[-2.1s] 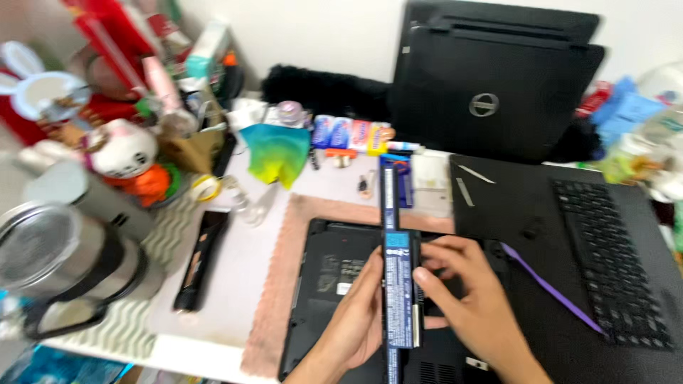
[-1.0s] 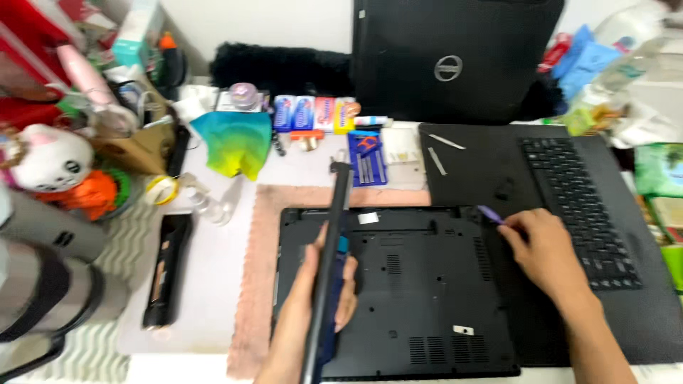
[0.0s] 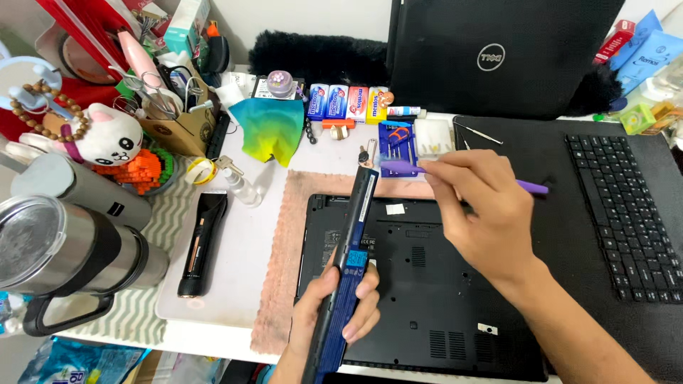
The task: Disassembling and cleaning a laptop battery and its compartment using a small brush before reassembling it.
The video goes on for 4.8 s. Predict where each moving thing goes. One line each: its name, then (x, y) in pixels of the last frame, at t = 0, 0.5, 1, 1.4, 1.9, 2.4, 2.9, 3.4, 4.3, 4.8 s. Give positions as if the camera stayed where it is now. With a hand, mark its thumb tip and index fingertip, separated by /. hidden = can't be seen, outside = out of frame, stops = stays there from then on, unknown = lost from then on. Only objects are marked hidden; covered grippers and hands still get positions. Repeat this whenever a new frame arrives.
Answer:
black laptop battery with blue label: (346, 283) (348, 284) (350, 285) (345, 289) (339, 290) (334, 292) (336, 294) (335, 295) (328, 305) (325, 304)
purple toothbrush: (464, 176) (452, 170) (440, 176) (434, 179) (429, 178) (423, 149) (416, 153) (397, 180) (379, 195) (375, 204)
left hand: (336, 270)/(364, 237) (341, 271)/(365, 238) (343, 271)/(365, 244) (333, 273)/(361, 255) (329, 262)/(365, 263) (325, 266)/(362, 247) (328, 267)/(365, 254) (331, 263)/(368, 247) (330, 266)/(364, 261) (327, 264)/(347, 284)
right hand: (432, 172)/(425, 166) (423, 167)/(417, 161) (414, 181)/(407, 177) (411, 184)/(401, 178) (404, 181)/(394, 179) (405, 162)/(395, 168) (397, 170)/(389, 175) (384, 198)/(372, 200) (371, 214)/(361, 221) (364, 217)/(359, 225)

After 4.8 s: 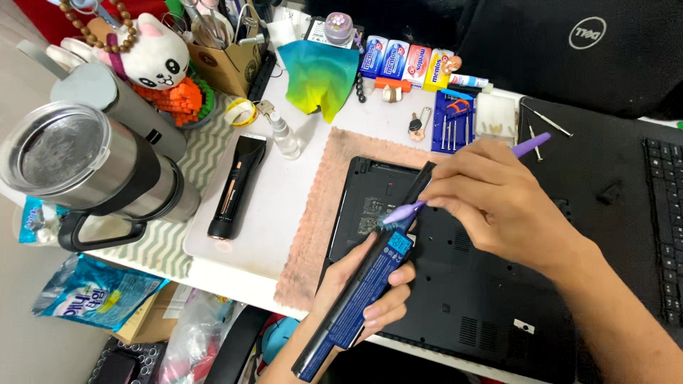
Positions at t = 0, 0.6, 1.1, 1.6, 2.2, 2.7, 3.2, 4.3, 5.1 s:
black laptop battery with blue label: (368, 275) (377, 262) (377, 262) (378, 262) (386, 257) (387, 246) (383, 235) (379, 206) (380, 208)
purple toothbrush: (465, 178) (450, 200) (455, 187) (445, 193) (419, 220) (400, 224) (408, 220) (413, 252) (383, 257)
left hand: (375, 235)/(396, 260) (379, 221)/(409, 243) (382, 224)/(404, 257) (394, 222)/(410, 248) (396, 215)/(409, 239) (395, 189)/(406, 221) (394, 187)/(400, 231) (369, 165)/(389, 180) (380, 170)/(400, 213)
right hand: (434, 191)/(426, 199) (420, 216)/(410, 225) (421, 203)/(417, 205) (421, 213)/(411, 211) (401, 239)/(388, 241) (377, 241)/(368, 248) (387, 241)/(381, 242) (397, 270)/(384, 273) (368, 286)/(351, 290)

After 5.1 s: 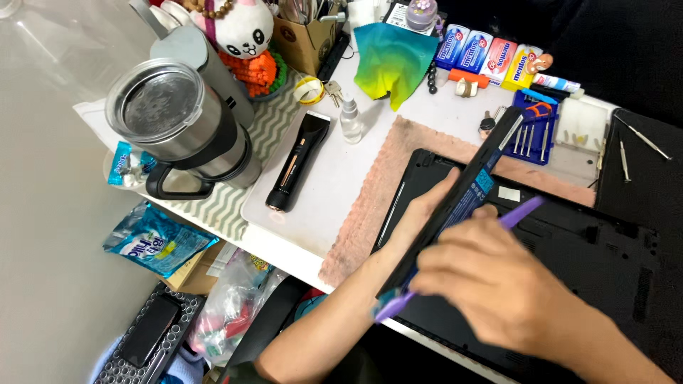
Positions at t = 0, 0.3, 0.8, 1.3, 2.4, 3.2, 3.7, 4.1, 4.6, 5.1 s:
black laptop battery with blue label: (452, 208) (441, 207) (454, 212) (455, 219) (469, 237) (475, 253) (479, 260) (473, 262) (471, 242) (468, 239)
purple toothbrush: (458, 259) (482, 263) (525, 235) (567, 198) outside (667, 135) (646, 147) (668, 147) (622, 164) (621, 172)
left hand: (459, 168)/(476, 216) (441, 166)/(455, 170) (449, 168)/(468, 160) (455, 169)/(488, 190) (475, 191)/(505, 215) (474, 201)/(505, 193) (451, 188)/(523, 239) (439, 188)/(510, 209) (422, 173)/(502, 183) (420, 167)/(509, 209)
right hand: (438, 286)/(416, 286) (449, 288)/(437, 285) (500, 246)/(475, 252) (523, 206)/(512, 203) (628, 116)/(617, 122) (598, 145)/(593, 146) (587, 155)/(576, 156) (602, 146)/(589, 145) (565, 167)/(560, 158) (565, 171)/(557, 164)

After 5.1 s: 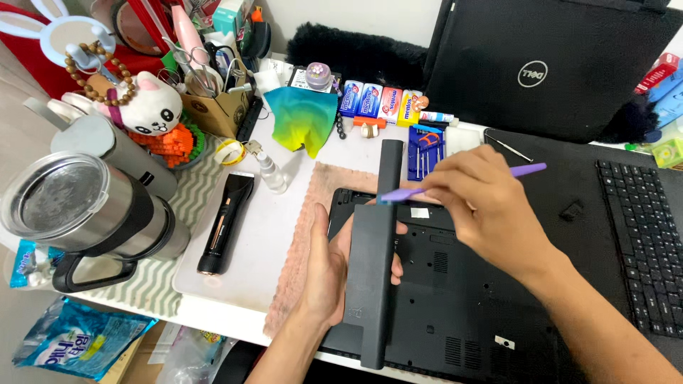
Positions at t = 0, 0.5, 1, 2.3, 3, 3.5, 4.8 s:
black laptop battery with blue label: (374, 258) (366, 259) (363, 250) (381, 255) (374, 264) (362, 266) (355, 271)
purple toothbrush: (461, 182) (451, 189) (429, 217) (465, 155) (493, 180) (452, 208) (420, 284)
left hand: (320, 205)/(402, 226) (311, 206)/(389, 214) (313, 199)/(387, 221) (369, 230)/(390, 193) (357, 217)/(406, 216) (350, 218)/(384, 275) (344, 248)/(353, 267)
right hand: (428, 189)/(421, 184) (424, 193)/(419, 190) (402, 231)/(395, 234) (445, 150)/(441, 150) (469, 177)/(466, 172) (425, 214)/(417, 209) (409, 284)/(413, 293)

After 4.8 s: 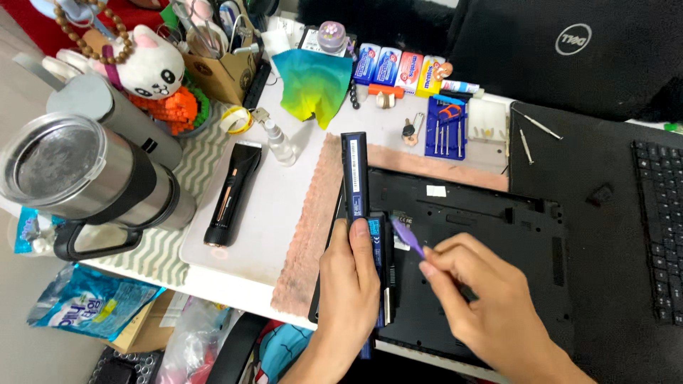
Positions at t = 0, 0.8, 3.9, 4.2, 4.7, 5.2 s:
black laptop battery with blue label: (368, 251) (307, 287) (338, 261) (311, 284) (268, 285) (300, 263)
purple toothbrush: (443, 271) (327, 283) (464, 200) stops
small clear spray bottle: (281, 145) (281, 145) (281, 145) (281, 145) (283, 142) (370, 178)
left hand: (357, 226)/(366, 247) (289, 265)/(308, 264) (353, 229)/(378, 248) (326, 232)/(352, 264) (247, 244)/(292, 261) (283, 217)/(326, 255)
right hand: (427, 268)/(430, 278) (329, 269)/(331, 277) unknown

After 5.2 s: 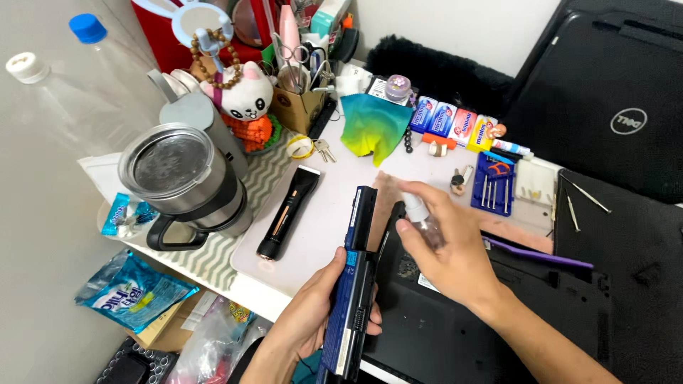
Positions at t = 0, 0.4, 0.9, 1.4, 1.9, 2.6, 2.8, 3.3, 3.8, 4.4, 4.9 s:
black laptop battery with blue label: (352, 293) (352, 295) (361, 277) (371, 257) (378, 247) (392, 272) (396, 285) (397, 286) (374, 310) (367, 310) (430, 299)
purple toothbrush: (534, 254) (534, 254) (534, 254) (534, 254) (534, 254) (534, 254) (534, 254) (534, 254) (534, 254) (534, 254) (556, 252)
small clear spray bottle: (424, 222) (436, 242) (451, 308) (461, 351) (447, 355) (461, 336) (479, 302) (460, 315) (357, 157) (352, 179) (352, 179)
left hand: (342, 246)/(376, 290) (345, 247)/(379, 289) (342, 227)/(391, 272) (340, 208)/(388, 220) (370, 227)/(374, 194) (406, 254)/(403, 247) (403, 253)/(403, 253) (359, 230)/(400, 244) (350, 285)/(360, 266) (350, 299)/(365, 277) (420, 280)/(411, 261)
right hand: (400, 225)/(402, 188) (417, 245)/(419, 213) (433, 307)/(427, 279) (449, 343)/(432, 326) (446, 362)/(416, 345) (461, 330)/(436, 312) (468, 303)/(456, 276) (449, 318)/(424, 286) (348, 164)/(347, 144) (474, 212)/(468, 205) (539, 258)/(545, 254)

